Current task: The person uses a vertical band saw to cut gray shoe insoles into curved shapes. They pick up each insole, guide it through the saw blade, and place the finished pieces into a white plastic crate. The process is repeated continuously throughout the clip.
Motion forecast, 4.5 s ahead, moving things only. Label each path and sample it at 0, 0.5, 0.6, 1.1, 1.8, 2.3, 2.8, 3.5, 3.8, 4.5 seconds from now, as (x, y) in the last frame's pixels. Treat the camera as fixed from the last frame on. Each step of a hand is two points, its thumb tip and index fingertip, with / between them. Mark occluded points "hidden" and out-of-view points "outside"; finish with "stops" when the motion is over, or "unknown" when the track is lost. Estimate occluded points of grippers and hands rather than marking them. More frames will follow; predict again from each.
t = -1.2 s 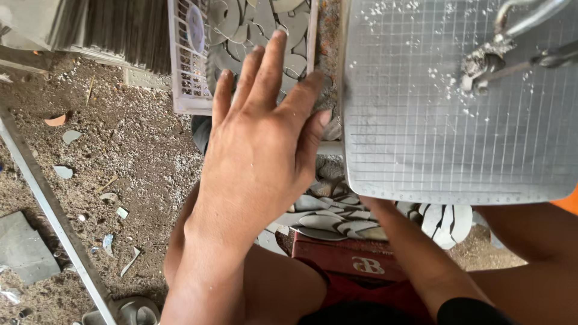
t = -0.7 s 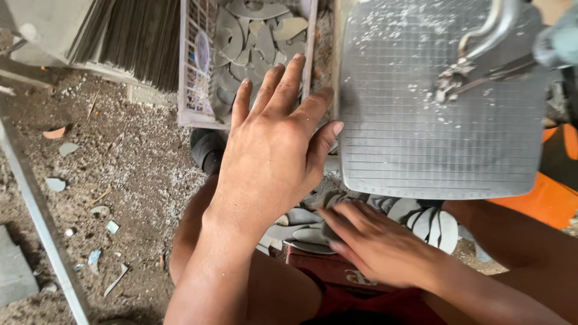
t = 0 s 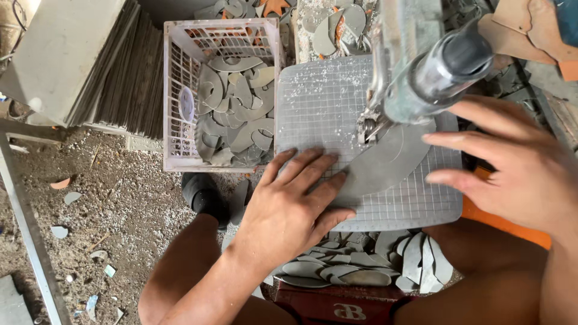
left hand: (351, 213)/(339, 177) (353, 193)/(347, 170) (352, 192)/(346, 170) (345, 189)/(343, 169) (335, 173)/(326, 150) (329, 161)/(313, 137) (326, 143)/(303, 120) (368, 196)/(337, 154) (365, 190)/(337, 148) (360, 169)/(335, 127)
right hand: (432, 179)/(426, 134) (422, 169)/(416, 139) (420, 169)/(415, 138) (418, 169)/(412, 136) (402, 178)/(414, 147) (387, 182)/(411, 151) (376, 186)/(408, 157) (433, 187)/(413, 168) (428, 184)/(411, 166) (395, 201)/(397, 168)

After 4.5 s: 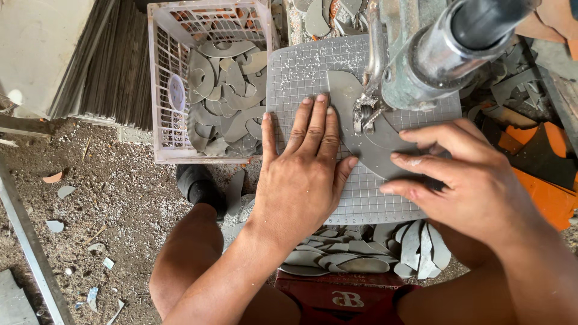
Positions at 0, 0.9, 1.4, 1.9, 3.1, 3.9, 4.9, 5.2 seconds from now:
gray curved insole piece: (370, 145) (370, 146) (368, 142) (363, 141) (351, 115) (353, 107) (357, 98) (357, 97)
left hand: (353, 158)/(327, 114) (366, 179)/(343, 138) (352, 161)/(339, 123) (345, 149)/(339, 111) (367, 164)/(343, 137) (361, 156)/(345, 125) (355, 144)/(347, 111) (355, 141)/(348, 106)
right hand: (390, 190)/(391, 157) (391, 190)/(395, 163) (364, 188)/(384, 161) (356, 181)/(375, 157) (390, 168)/(388, 123) (392, 166)/(391, 118) (385, 162)/(389, 121) (386, 161)/(389, 120)

